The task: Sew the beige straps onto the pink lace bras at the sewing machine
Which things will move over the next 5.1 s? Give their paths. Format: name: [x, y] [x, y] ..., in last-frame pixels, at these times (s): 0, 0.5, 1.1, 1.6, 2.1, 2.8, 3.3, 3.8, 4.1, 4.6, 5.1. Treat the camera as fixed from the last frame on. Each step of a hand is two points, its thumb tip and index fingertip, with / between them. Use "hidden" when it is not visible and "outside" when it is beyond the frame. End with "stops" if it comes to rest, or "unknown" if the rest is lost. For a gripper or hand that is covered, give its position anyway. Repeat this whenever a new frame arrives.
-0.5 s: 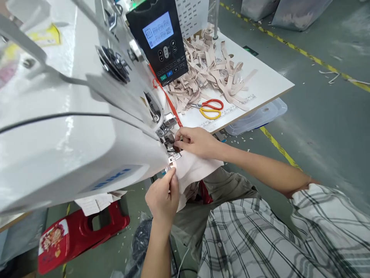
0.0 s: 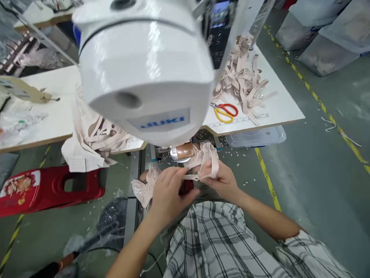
pink lace bra: [201, 162] [200, 174] [203, 172] [204, 171] [203, 171] [219, 204] [210, 199] [199, 206] [198, 203] [195, 197] [202, 189]
beige strap: hidden hidden hidden hidden hidden [260, 96] [233, 138] [208, 161] [196, 170] [196, 169] [198, 167]
left hand: [192, 181]/[188, 169] [185, 178]/[188, 179] [187, 196]/[193, 199] [189, 197]/[194, 195] unknown
right hand: [200, 178]/[198, 180] [197, 201]/[198, 202] [203, 209]/[199, 206] [207, 193]/[203, 190] [233, 178]/[235, 180] [263, 89]/[257, 97] [229, 146]/[227, 128] [207, 157]/[207, 142] [195, 169]/[193, 172] [194, 179]/[191, 183] [193, 167]/[190, 171]

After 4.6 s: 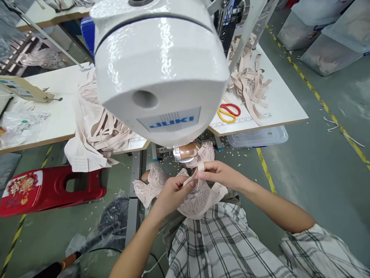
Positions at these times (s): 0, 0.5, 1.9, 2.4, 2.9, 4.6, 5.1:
pink lace bra: [199, 198] [207, 190] [192, 178] [192, 182] [195, 171] [199, 161] [207, 167]
left hand: [197, 180]/[186, 193] [197, 182]/[197, 180] [186, 152]/[191, 151] [182, 157]/[185, 152] [180, 157]/[183, 156] [197, 164]/[193, 150] [194, 164]/[193, 146]
right hand: [198, 180]/[195, 184] [198, 167]/[194, 172] unknown

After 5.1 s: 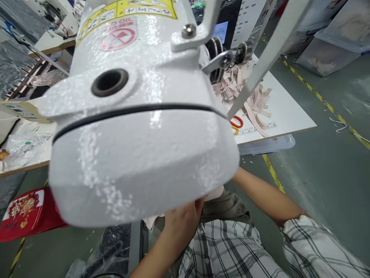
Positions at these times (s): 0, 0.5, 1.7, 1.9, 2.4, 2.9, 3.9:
pink lace bra: [213, 193] [208, 190] [192, 188] [192, 188] [222, 223] [215, 217] [204, 207]
beige strap: hidden hidden hidden hidden [204, 193] [157, 207] [191, 207]
left hand: [198, 188]/[195, 170] [192, 188]/[184, 172] [163, 183]/[169, 183] [164, 183]/[170, 184] [189, 201]/[200, 201] [68, 196]/[81, 207] [193, 211]/[188, 226]

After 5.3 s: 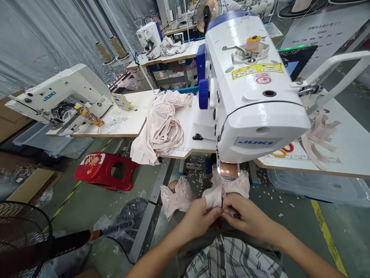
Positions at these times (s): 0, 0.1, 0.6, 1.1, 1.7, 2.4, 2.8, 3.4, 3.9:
pink lace bra: [215, 195] [211, 192] [216, 194] [218, 192] [217, 187] [226, 189] [228, 191] [228, 191] [218, 174]
beige strap: [224, 201] [225, 192] [224, 188] [230, 195] [237, 193] [244, 195] [254, 208] [249, 190] [239, 171]
left hand: [225, 204]/[225, 206] [221, 197]/[221, 202] [225, 190]/[220, 199] [228, 199]/[227, 207] [228, 193]/[226, 195] [238, 196]/[232, 200] [240, 194]/[231, 193] [229, 189]/[226, 188] [229, 199]/[230, 172]
right hand: [225, 206]/[227, 210] [230, 196]/[232, 200] [227, 192]/[221, 193] [231, 202]/[229, 204] [239, 195]/[236, 193] [237, 197]/[236, 198] [238, 193]/[235, 198] [245, 195]/[242, 196] [242, 174]/[250, 177]

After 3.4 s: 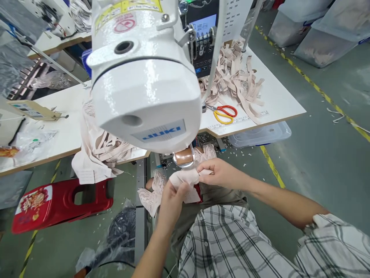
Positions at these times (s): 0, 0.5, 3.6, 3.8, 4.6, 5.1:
pink lace bra: [186, 181] [169, 171] [181, 174] [175, 171] [179, 168] [200, 194]
beige strap: [203, 172] [188, 159] [198, 169] [193, 168] hidden hidden
left hand: [185, 180]/[185, 177] [186, 191]/[177, 164] [187, 172]/[181, 154] [185, 172]/[179, 155] [201, 181]/[185, 164] [194, 186]/[194, 196]
right hand: [200, 179]/[199, 180] [193, 160]/[199, 161] unknown

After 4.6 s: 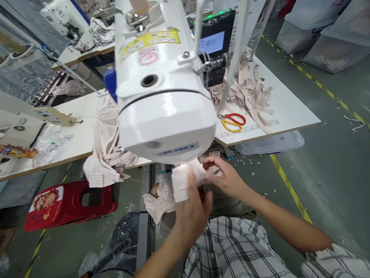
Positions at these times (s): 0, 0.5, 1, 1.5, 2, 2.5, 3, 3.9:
pink lace bra: [187, 178] [208, 206] [191, 188] [196, 182] [189, 191] [190, 192] [188, 192] [182, 194]
beige strap: hidden hidden [195, 190] [188, 197] [181, 205] [185, 202] [181, 198] hidden
red and yellow scissors: [231, 121] [231, 121] [231, 121] [231, 121] [232, 136] [211, 199] [213, 202] [199, 201]
left hand: [210, 192]/[194, 174] [202, 196]/[202, 207] [192, 188]/[197, 198] [193, 186]/[191, 199] [183, 186]/[186, 196] [187, 185]/[189, 194] [182, 189]/[186, 195] [179, 186]/[182, 197]
right hand: [206, 173]/[204, 165] [202, 200]/[205, 207] [196, 190]/[194, 183] [199, 187]/[195, 189] [229, 129]/[231, 130] [220, 201]/[214, 193] [222, 202]/[216, 194] [210, 201]/[205, 193]

